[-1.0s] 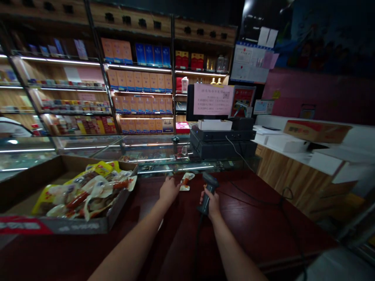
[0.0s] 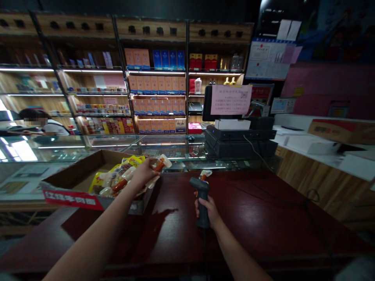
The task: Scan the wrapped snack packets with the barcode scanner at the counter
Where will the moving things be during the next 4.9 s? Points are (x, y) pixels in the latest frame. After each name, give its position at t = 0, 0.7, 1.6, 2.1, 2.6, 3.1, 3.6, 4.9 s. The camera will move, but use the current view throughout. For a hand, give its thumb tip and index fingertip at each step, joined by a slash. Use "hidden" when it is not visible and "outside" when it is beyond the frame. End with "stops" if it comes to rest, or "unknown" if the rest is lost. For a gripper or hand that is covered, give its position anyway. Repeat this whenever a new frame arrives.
dark handheld barcode scanner: (202, 196) (198, 202) (214, 194) (238, 186) (221, 187) (192, 192) (195, 191) (195, 191)
white-wrapped sausage snack packet: (158, 167) (168, 182) (184, 183) (206, 175) stops
white-wrapped sausage snack packet: hidden hidden hidden hidden hidden (149, 171) (149, 170) (175, 189)
left hand: (159, 174)/(155, 164) (170, 182)/(169, 181) (184, 181)/(182, 185) (205, 177)/(203, 177) (194, 176)/(194, 175) (146, 173)/(143, 173) (151, 174)/(146, 171) (178, 190)/(172, 188)
right hand: (199, 198)/(195, 193) (194, 204)/(192, 202) (210, 193)/(207, 192) (233, 185)/(230, 184) (216, 186)/(215, 185) (189, 192)/(187, 190) (192, 192)/(189, 190) (191, 192)/(190, 191)

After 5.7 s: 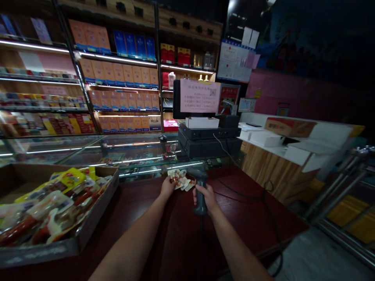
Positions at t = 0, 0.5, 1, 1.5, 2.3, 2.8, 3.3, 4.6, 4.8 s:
dark handheld barcode scanner: (200, 186) (180, 194) (161, 203) (165, 204) (162, 207) (161, 209) (162, 207) (198, 191) (190, 193)
white-wrapped sausage snack packet: hidden hidden (10, 223) outside (126, 205) (132, 203) (128, 201) (170, 184) (166, 187)
left hand: (176, 182)/(174, 178) (154, 189)/(154, 185) (58, 216)/(49, 224) (4, 222)/(6, 231) (128, 209)/(131, 207) (137, 207)/(131, 206) (131, 207)/(128, 202) (171, 186)/(170, 183) (164, 190)/(163, 185)
right hand: (195, 185)/(195, 186) (175, 195)/(175, 194) (154, 206)/(155, 202) (160, 208)/(159, 203) (157, 211)/(156, 206) (155, 213)/(155, 208) (154, 212)/(157, 208) (191, 189)/(193, 192) (183, 193)/(185, 192)

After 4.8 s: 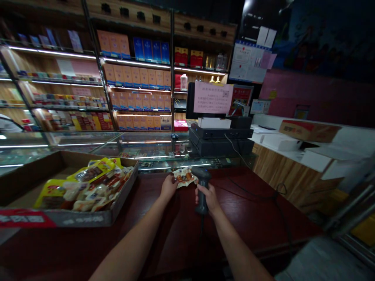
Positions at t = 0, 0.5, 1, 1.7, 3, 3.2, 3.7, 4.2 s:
dark handheld barcode scanner: (203, 185) (169, 192) (173, 193) (167, 200) (210, 184) (211, 186) (174, 193) (174, 196)
yellow snack packet: (92, 171) (99, 168) (97, 165) (143, 180) (182, 173) (183, 176) (178, 175) (178, 175)
white-wrapped sausage snack packet: hidden hidden hidden hidden hidden hidden (107, 182) (84, 177)
left hand: (178, 182)/(177, 178) (106, 164)/(105, 161) (98, 170)/(90, 168) (146, 185)/(146, 183) (184, 175)/(182, 173) (181, 177)/(179, 172) (131, 181)/(130, 177) (81, 178)/(83, 176)
right hand: (197, 184)/(198, 184) (164, 195)/(164, 192) (167, 196)/(167, 192) (162, 203)/(162, 200) (206, 183)/(206, 185) (206, 185)/(206, 187) (170, 195)/(169, 192) (170, 198)/(168, 195)

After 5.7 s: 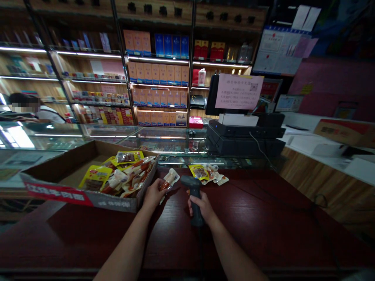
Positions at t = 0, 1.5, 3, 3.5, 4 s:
dark handheld barcode scanner: (194, 194) (238, 186) (198, 193) (192, 198) (192, 198)
white-wrapped sausage snack packet: (168, 183) (210, 174) (207, 173) stops
left hand: (166, 188)/(164, 184) (207, 173)/(206, 173) (164, 179)/(161, 178) unknown
right hand: (189, 195)/(188, 192) (232, 183)/(230, 184) (194, 195)/(190, 191) (188, 201)/(186, 198) (188, 199)/(186, 197)

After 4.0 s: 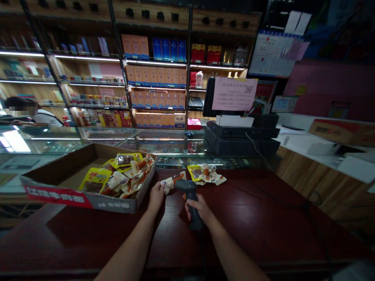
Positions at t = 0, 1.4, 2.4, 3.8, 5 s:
dark handheld barcode scanner: (190, 197) (192, 186) (192, 189) (191, 191) (215, 178)
white-wrapped sausage snack packet: (173, 182) (203, 170) (203, 170) (203, 170) hidden
white-wrapped sausage snack packet: hidden (146, 160) (169, 169) (164, 177) (179, 171)
left hand: (167, 184)/(167, 185) (153, 162)/(150, 160) (160, 176)/(160, 171) (156, 182)/(155, 179) (179, 177)/(176, 170)
right hand: (187, 199)/(185, 197) (188, 188)/(186, 185) (188, 190)/(186, 188) (186, 191)/(186, 189) (209, 177)/(209, 179)

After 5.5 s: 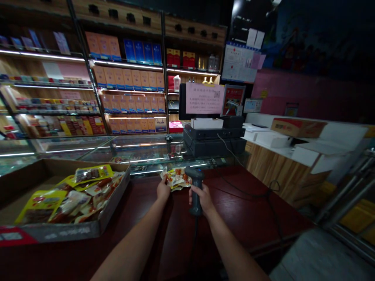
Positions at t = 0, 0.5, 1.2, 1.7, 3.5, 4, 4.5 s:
dark handheld barcode scanner: (196, 186) (186, 189) (164, 196) (161, 196) (188, 188) (179, 190) (162, 199)
yellow snack packet: (93, 173) (93, 173) (98, 167) (103, 161) (169, 175) (167, 182) (168, 180)
right hand: (191, 185)/(192, 186) (179, 189)/(180, 190) (159, 197)/(158, 195) (156, 199)/(155, 197) (182, 187)/(183, 189) (173, 190)/(175, 193) (156, 201)/(156, 199)

